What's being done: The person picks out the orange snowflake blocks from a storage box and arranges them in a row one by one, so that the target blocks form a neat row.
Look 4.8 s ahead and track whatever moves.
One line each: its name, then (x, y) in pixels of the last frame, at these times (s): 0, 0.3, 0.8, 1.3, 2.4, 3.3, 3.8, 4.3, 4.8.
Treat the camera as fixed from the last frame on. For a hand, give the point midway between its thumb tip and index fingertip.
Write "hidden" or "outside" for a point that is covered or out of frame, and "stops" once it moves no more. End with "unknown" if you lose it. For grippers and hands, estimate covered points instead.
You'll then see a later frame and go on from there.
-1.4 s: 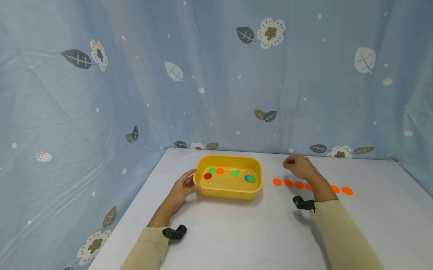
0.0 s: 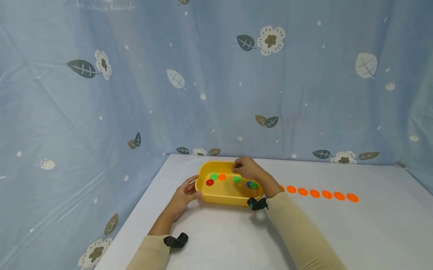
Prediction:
orange snowflake block: (222, 177) (222, 177) (222, 176) (223, 178) (225, 183) (236, 177) (247, 172) (261, 168) (280, 169)
right hand: (231, 172) (225, 176) (223, 180) (222, 184) (223, 185) (237, 177) (249, 172) (263, 168) (283, 169)

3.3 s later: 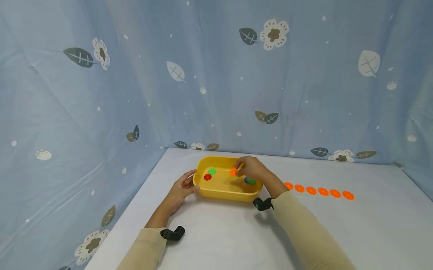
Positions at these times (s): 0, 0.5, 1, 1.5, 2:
orange snowflake block: (234, 173) (245, 168) (259, 164) (279, 166) (296, 167)
right hand: (235, 173) (247, 169) (262, 164) (282, 166) (299, 167)

